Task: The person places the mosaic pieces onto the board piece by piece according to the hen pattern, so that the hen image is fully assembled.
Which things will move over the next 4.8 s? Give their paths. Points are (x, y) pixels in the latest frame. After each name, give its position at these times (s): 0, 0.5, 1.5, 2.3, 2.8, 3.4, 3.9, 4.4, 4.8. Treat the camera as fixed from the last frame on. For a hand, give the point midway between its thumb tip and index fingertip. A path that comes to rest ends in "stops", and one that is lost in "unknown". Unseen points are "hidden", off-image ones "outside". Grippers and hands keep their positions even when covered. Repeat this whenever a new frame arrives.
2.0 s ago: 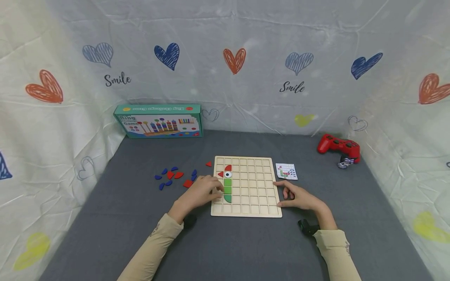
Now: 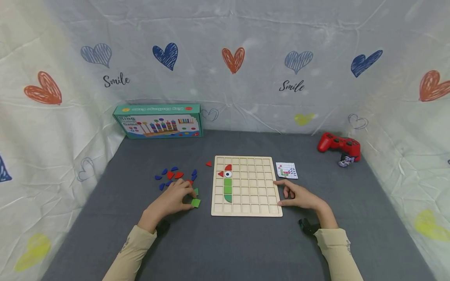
light green square tile: (196, 203) (202, 199) (222, 197) (234, 198) stops
left hand: (194, 204) (199, 201) (220, 199) (232, 200) (234, 201) (235, 201) (229, 197) (212, 192) (202, 192)

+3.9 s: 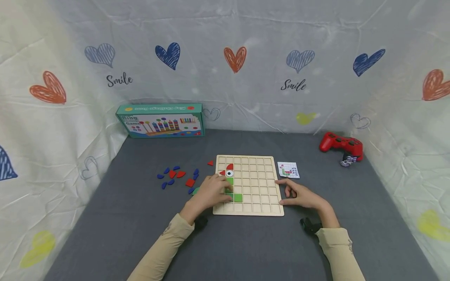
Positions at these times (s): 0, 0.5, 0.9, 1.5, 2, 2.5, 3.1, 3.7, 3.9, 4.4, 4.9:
dark green quarter-circle tile: (195, 191) (195, 191) (196, 191) (197, 190) (201, 190) (210, 190) (221, 191) (230, 193) (233, 194) (238, 197) (238, 196)
left hand: (231, 197) (213, 192) (203, 191) (198, 193) (202, 193) (211, 193) (222, 194) (229, 194) (232, 195) (237, 196) (234, 199)

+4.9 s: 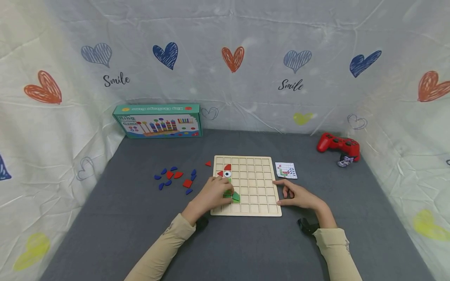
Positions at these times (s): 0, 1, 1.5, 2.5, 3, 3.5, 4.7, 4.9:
left hand: (232, 199) (243, 199) (243, 200) (220, 193) (206, 190) (190, 187) (169, 178) (169, 177)

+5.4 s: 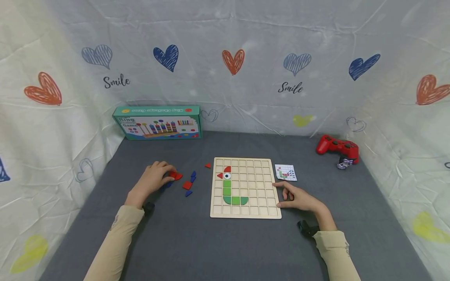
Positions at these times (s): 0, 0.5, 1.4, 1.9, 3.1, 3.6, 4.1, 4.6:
red quarter-circle tile: (173, 174) (182, 173) (202, 182) (212, 185) (233, 189) (236, 190) stops
left hand: (173, 176) (183, 176) (204, 184) (214, 187) (235, 193) (238, 193) (238, 193) (233, 190)

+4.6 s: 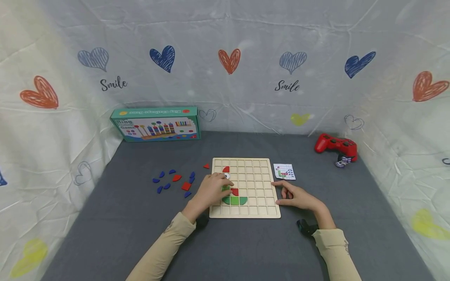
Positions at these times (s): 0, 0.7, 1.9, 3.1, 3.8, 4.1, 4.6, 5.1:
red square tile: (186, 187) (186, 187) (186, 187) (189, 187) (205, 190) (211, 191) (222, 189) (233, 191)
left hand: (231, 190) (212, 187) (186, 188) (189, 188) (205, 191) (211, 193) (222, 191) (233, 193)

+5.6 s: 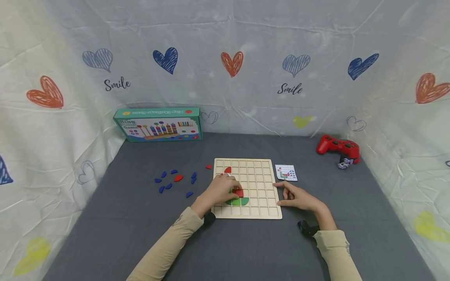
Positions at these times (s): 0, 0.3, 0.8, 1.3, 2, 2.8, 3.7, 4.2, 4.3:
left hand: (239, 195) (243, 194) (245, 193) (240, 192) (220, 186) (195, 183) (177, 180) (180, 183) (182, 183)

